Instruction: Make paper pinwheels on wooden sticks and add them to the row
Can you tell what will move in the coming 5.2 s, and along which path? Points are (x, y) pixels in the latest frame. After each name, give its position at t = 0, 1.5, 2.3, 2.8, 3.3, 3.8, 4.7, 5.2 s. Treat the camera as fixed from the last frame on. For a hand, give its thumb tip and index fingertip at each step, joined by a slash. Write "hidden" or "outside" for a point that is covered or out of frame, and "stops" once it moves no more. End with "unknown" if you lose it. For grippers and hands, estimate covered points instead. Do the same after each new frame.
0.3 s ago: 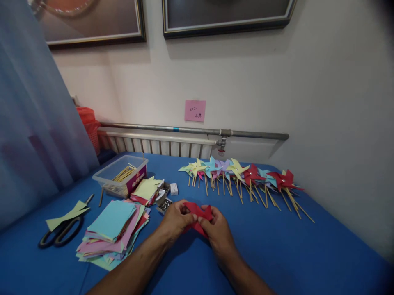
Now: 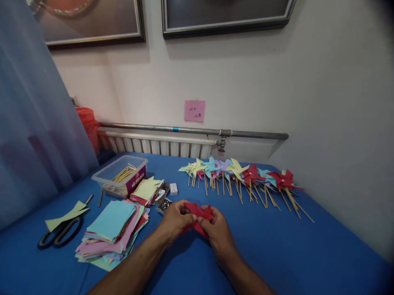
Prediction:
red paper pinwheel: (198, 216) (204, 212) stops
thin wooden stick: hidden (181, 224) (187, 218) (191, 214) hidden hidden hidden hidden
left hand: (199, 218)/(194, 212) (182, 210)/(181, 212) (185, 220)/(184, 222) (187, 214)/(189, 218) (193, 215)/(191, 219) (190, 217)/(190, 221) (194, 217)/(191, 220) (193, 216)/(191, 219)
right hand: (196, 215)/(200, 207) (204, 209)/(206, 204) (206, 209)/(207, 204) (203, 211)/(205, 205) stops

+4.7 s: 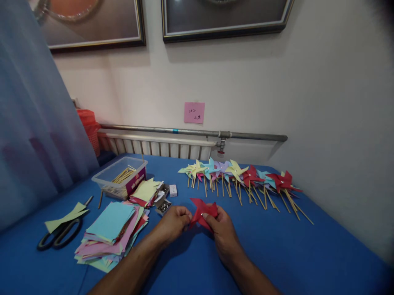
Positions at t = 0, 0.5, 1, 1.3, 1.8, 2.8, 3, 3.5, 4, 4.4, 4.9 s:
thin wooden stick: hidden hidden hidden (186, 210) (188, 209) (187, 208) (187, 208) (188, 208) (190, 208) (191, 212) (193, 215)
left hand: (193, 218)/(190, 221) (193, 217)/(190, 220) (194, 217)/(191, 220) (197, 208)/(188, 218) (200, 216)/(192, 222) (199, 219)/(195, 220) (199, 219)/(196, 220) (199, 220)/(197, 221) (200, 215)/(195, 220) (192, 213)/(188, 215) (192, 219)/(192, 221)
right hand: (202, 211)/(204, 206) (201, 212)/(204, 207) (200, 212)/(204, 207) (198, 214)/(201, 208) (197, 215)/(200, 210) (198, 215)/(197, 208) (196, 216)/(193, 210) (195, 217)/(193, 213) (195, 216)/(195, 215) (198, 212)/(196, 211) (200, 211)/(201, 212)

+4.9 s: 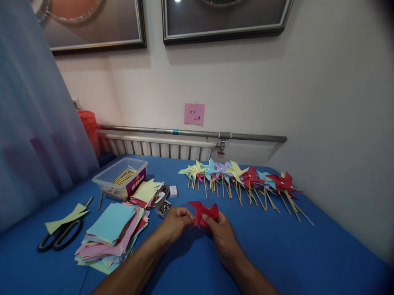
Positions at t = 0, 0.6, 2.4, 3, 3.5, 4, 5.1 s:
right hand: (200, 213)/(201, 213) (201, 212)/(200, 211) (201, 211)/(201, 213) (201, 211)/(201, 210) (201, 211)/(202, 210) (204, 209)/(205, 209) (209, 204)/(206, 209)

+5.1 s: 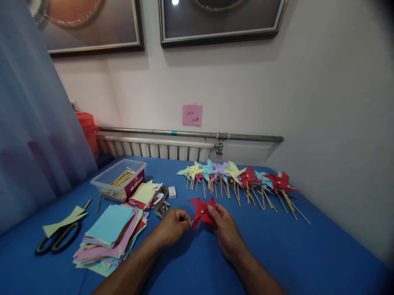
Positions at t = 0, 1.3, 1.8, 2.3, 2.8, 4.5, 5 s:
red paper pinwheel: (203, 211) (192, 195) (193, 196) (193, 196) (200, 193) (203, 167) (202, 170)
thin wooden stick: (191, 221) (187, 217) (189, 218) (190, 218) (196, 212) (204, 179) (201, 181)
left hand: (190, 223)/(190, 227) (192, 211)/(187, 215) (193, 212)/(189, 217) (195, 214)/(190, 217) (191, 219)/(188, 227) (189, 226)/(190, 230) (189, 226)/(191, 230)
right hand: (207, 204)/(205, 209) (185, 228)/(190, 236) (184, 225)/(189, 234) (186, 226)/(190, 233) (192, 222)/(195, 229) (205, 184)/(204, 186) (203, 184)/(202, 186)

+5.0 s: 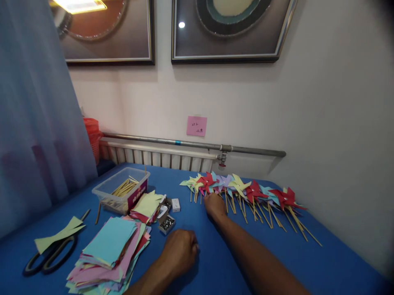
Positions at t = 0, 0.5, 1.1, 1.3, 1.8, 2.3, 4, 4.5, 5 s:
thin wooden stick: (206, 193) (210, 203) stops
left hand: (195, 245)/(196, 249) (195, 249)/(195, 251) (192, 246)/(193, 248) (193, 246)/(194, 249) (193, 245)/(193, 249) (192, 240)/(191, 247) (200, 261)/(202, 265) unknown
right hand: (207, 197)/(206, 199) (190, 250)/(191, 263) (176, 278)/(185, 287) (171, 290)/(183, 294) (176, 283)/outside (205, 240)/(203, 258) (213, 227)/(210, 233) (211, 228)/(205, 236) (197, 244)/(205, 265)

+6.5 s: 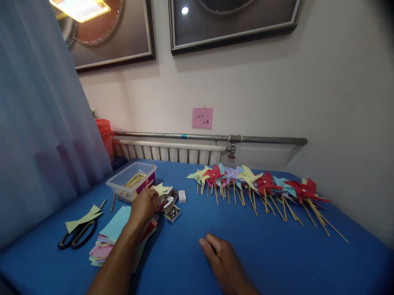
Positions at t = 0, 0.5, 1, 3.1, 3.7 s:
pale yellow slit paper square: (159, 190) (154, 187) (188, 202) (212, 224) (213, 224)
left hand: (154, 196)/(158, 198) (149, 186)/(150, 188) (185, 197)/(180, 200) (207, 223)/(199, 226) (207, 220)/(199, 224)
right hand: (198, 237)/(212, 255) (198, 236)/(212, 254) (213, 220)/(205, 229) (216, 218)/(209, 215) (211, 222)/(208, 219)

